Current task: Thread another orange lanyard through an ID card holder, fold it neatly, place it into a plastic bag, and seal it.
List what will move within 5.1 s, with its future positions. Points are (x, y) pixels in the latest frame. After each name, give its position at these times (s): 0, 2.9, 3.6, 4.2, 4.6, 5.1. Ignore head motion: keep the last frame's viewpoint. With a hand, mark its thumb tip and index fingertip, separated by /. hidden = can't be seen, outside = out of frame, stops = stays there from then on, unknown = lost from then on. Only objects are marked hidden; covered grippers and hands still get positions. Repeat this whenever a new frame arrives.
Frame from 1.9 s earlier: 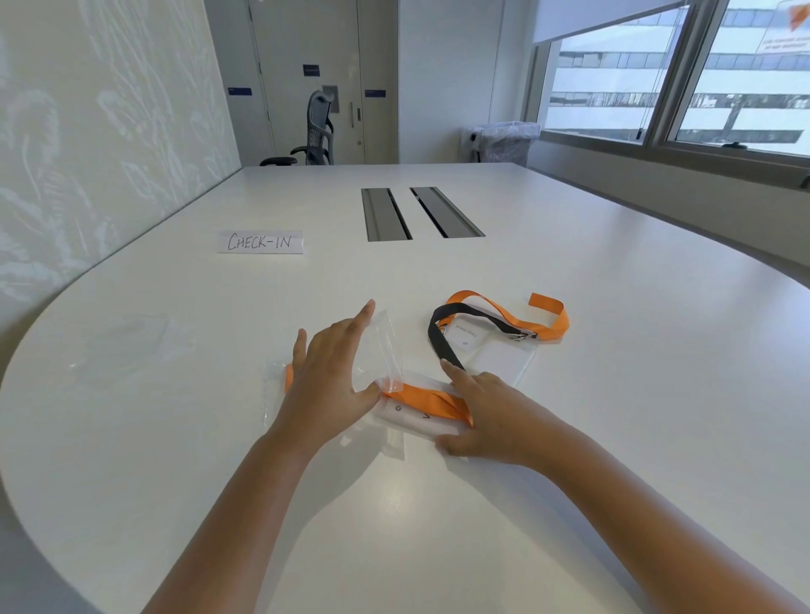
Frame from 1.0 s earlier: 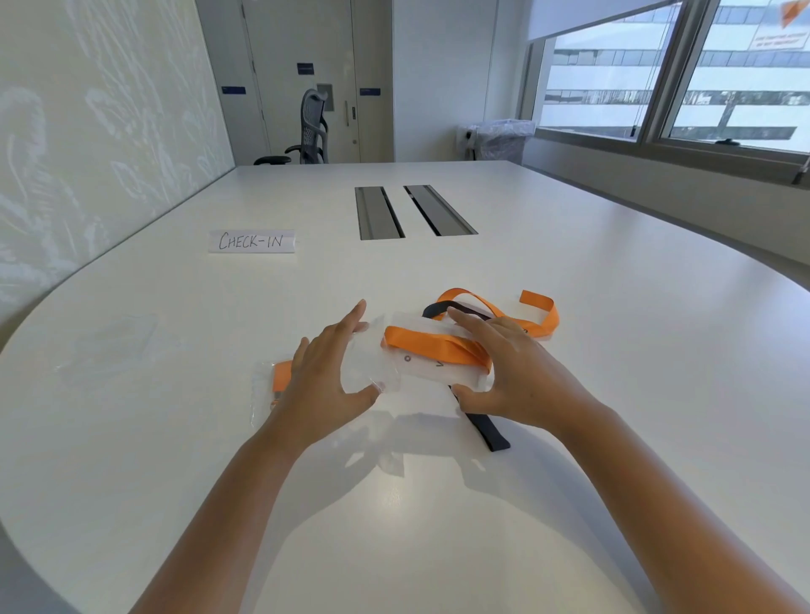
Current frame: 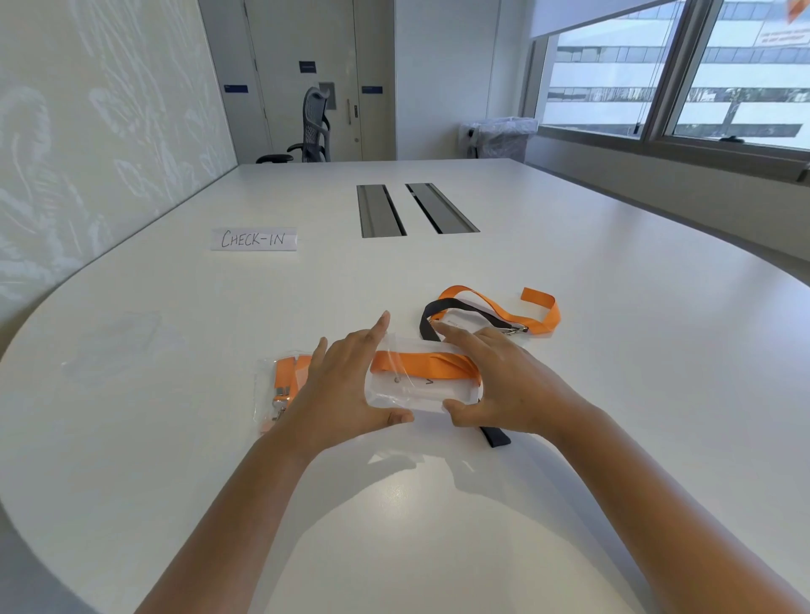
orange lanyard with ID card holder: (425, 371) (402, 403) (409, 399) (392, 418) (400, 426) (394, 430)
clear plastic zip bag: (382, 380) (387, 425) (406, 404) (392, 420) (400, 429) (397, 434)
left hand: (417, 413)/(383, 309) (391, 328)/(416, 331) (382, 343)/(394, 353) (365, 332)/(377, 350) (382, 340)/(390, 362) (385, 341)/(390, 363)
right hand: (441, 406)/(432, 318) (429, 365)/(426, 362) (439, 345)/(437, 346) (430, 357)/(428, 362) (423, 366)/(414, 362) (407, 371)/(410, 371)

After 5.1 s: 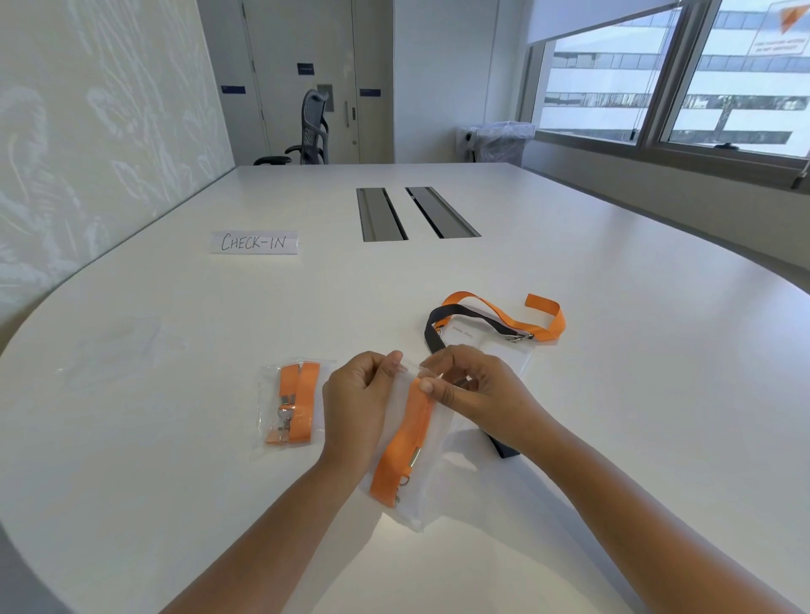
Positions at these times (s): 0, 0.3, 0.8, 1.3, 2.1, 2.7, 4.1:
orange lanyard with ID card holder: (404, 442) (407, 451) (415, 458) (405, 444) (393, 429) (414, 421) (404, 445)
clear plastic zip bag: (408, 446) (411, 456) (415, 461) (405, 448) (392, 432) (413, 423) (402, 445)
left hand: (394, 350)/(398, 372) (411, 357)/(405, 380) (426, 368)/(408, 401) (403, 355)/(395, 389) (381, 343)/(379, 375) (382, 351)/(384, 374) (396, 351)/(393, 380)
right hand: (419, 382)/(421, 381) (419, 380)/(430, 391) (424, 378)/(426, 385) (430, 360)/(432, 388) (429, 369)/(434, 387) (445, 354)/(441, 371) (427, 381)/(423, 384)

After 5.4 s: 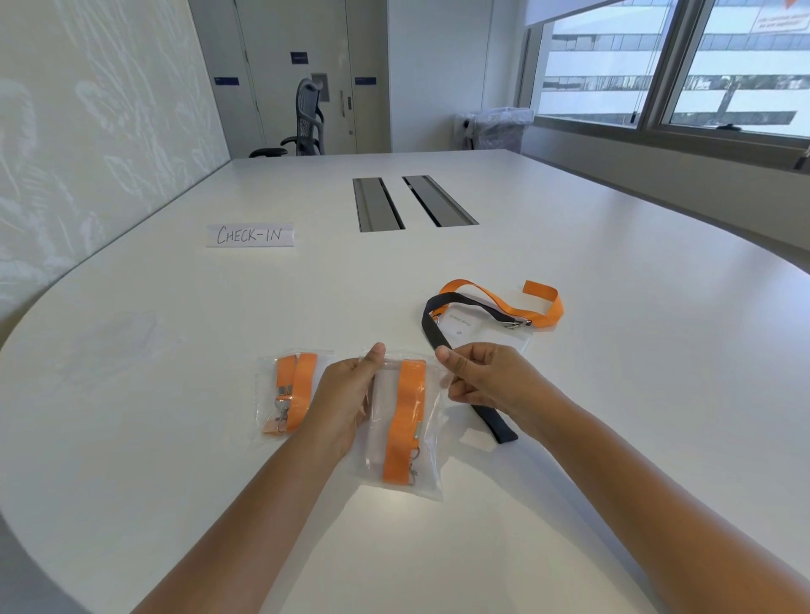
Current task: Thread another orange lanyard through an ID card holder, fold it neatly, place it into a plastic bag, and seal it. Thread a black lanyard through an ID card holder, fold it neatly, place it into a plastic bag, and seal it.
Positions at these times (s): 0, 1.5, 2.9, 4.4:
orange lanyard with ID card holder: (402, 422) (411, 410) (390, 403) (222, 401)
clear plastic zip bag: (400, 424) (407, 411) (387, 415) (223, 403)
left hand: (381, 339)/(392, 369) (376, 342)/(380, 360) (358, 338)/(360, 353) (359, 369)/(366, 346)
right hand: (433, 351)/(435, 368) (439, 348)/(439, 363) (405, 357)/(400, 364) (458, 329)/(462, 305)

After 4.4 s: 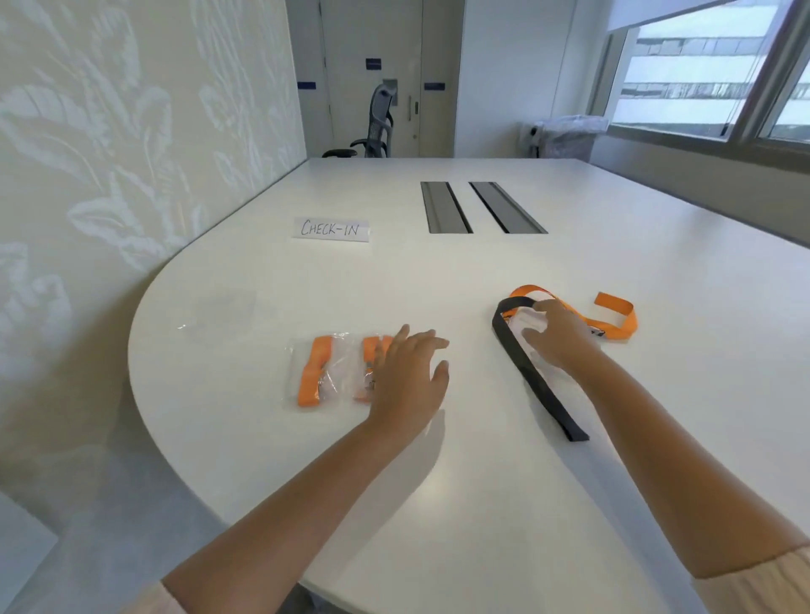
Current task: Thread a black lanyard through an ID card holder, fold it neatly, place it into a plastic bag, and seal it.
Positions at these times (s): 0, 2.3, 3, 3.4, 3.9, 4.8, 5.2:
black lanyard with ID card holder: (529, 348) (510, 350) (475, 336) (468, 335) (515, 365) (476, 323) (460, 327)
left hand: (441, 357)/(447, 337) (489, 334)/(494, 317) (435, 320)/(439, 316) (431, 318)/(427, 310) (487, 349)/(483, 324) (450, 318)/(457, 307) (436, 327)/(440, 323)
right hand: (532, 332)/(538, 309) (503, 345)/(505, 334) (495, 355)/(496, 372) (508, 338)/(499, 352) (556, 303)/(518, 309) (509, 355)/(513, 364) (514, 344)/(502, 360)

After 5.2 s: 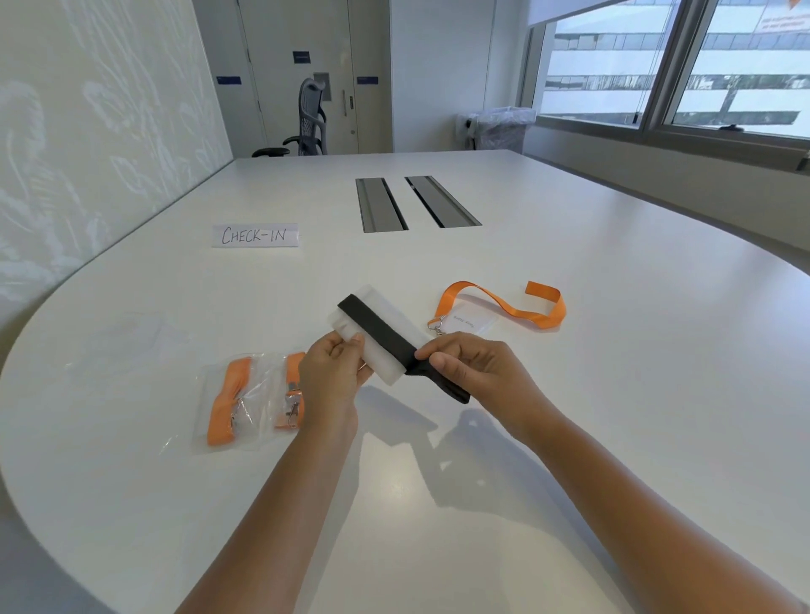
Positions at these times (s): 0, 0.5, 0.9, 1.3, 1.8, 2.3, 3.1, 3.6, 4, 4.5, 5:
black lanyard with ID card holder: (382, 335) (433, 369) (436, 372) (435, 373) (429, 350) (423, 357) (422, 364) (422, 364) (432, 362) (436, 371) (439, 387)
left hand: (359, 337)/(363, 333) (408, 356)/(409, 339) (413, 353)/(394, 343) (413, 355)/(405, 346) (420, 349)/(409, 339) (409, 347)/(402, 348) (411, 348)/(404, 347) (411, 346)/(421, 360) (425, 353)/(429, 361) (408, 363)/(440, 345) (407, 358)/(427, 356)
right hand: (432, 352)/(422, 370) (444, 341)/(457, 333) (447, 344)/(464, 333) (449, 347)/(451, 349) (437, 353)/(450, 355) (428, 362)/(446, 363) (432, 363)/(450, 366) (433, 364)/(448, 366) (440, 360)/(456, 362) (452, 347)/(452, 354) (458, 342)/(441, 359)

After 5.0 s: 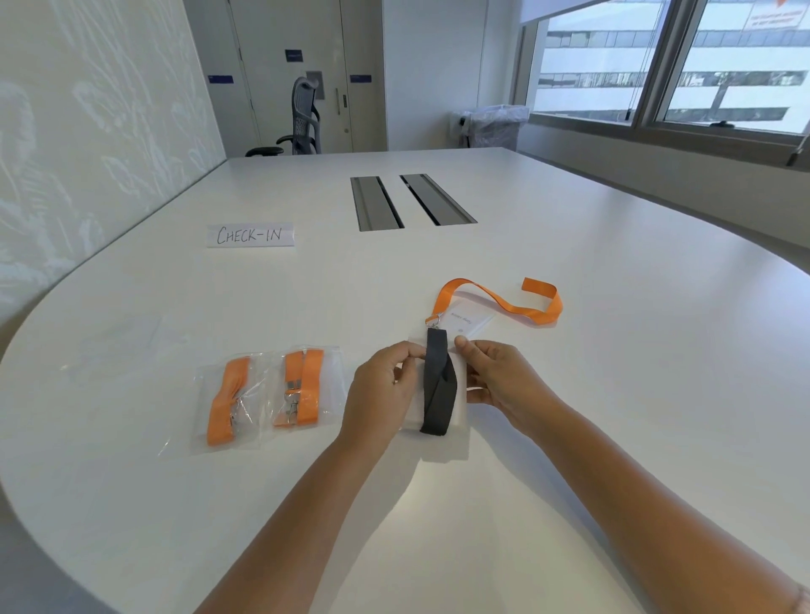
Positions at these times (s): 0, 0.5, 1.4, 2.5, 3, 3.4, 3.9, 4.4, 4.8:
black lanyard with ID card holder: (438, 384) (434, 397) (426, 385) (438, 413) (449, 419) (448, 423) (455, 419) stops
left hand: (406, 356)/(425, 353) (419, 366)/(424, 365) (405, 357)/(407, 350) (419, 365)/(427, 366) (434, 370)/(439, 371) (431, 381)/(424, 384) (416, 361)/(422, 360) (321, 302)/(312, 311) (174, 353)/(133, 343)
right hand: (455, 339)/(439, 356) (440, 355)/(428, 368) (436, 349)/(426, 364) (437, 344)/(439, 350) (437, 356)/(452, 369) (435, 368)/(447, 378) (457, 340)/(467, 365) (474, 331)/(467, 350) (466, 332)/(457, 348)

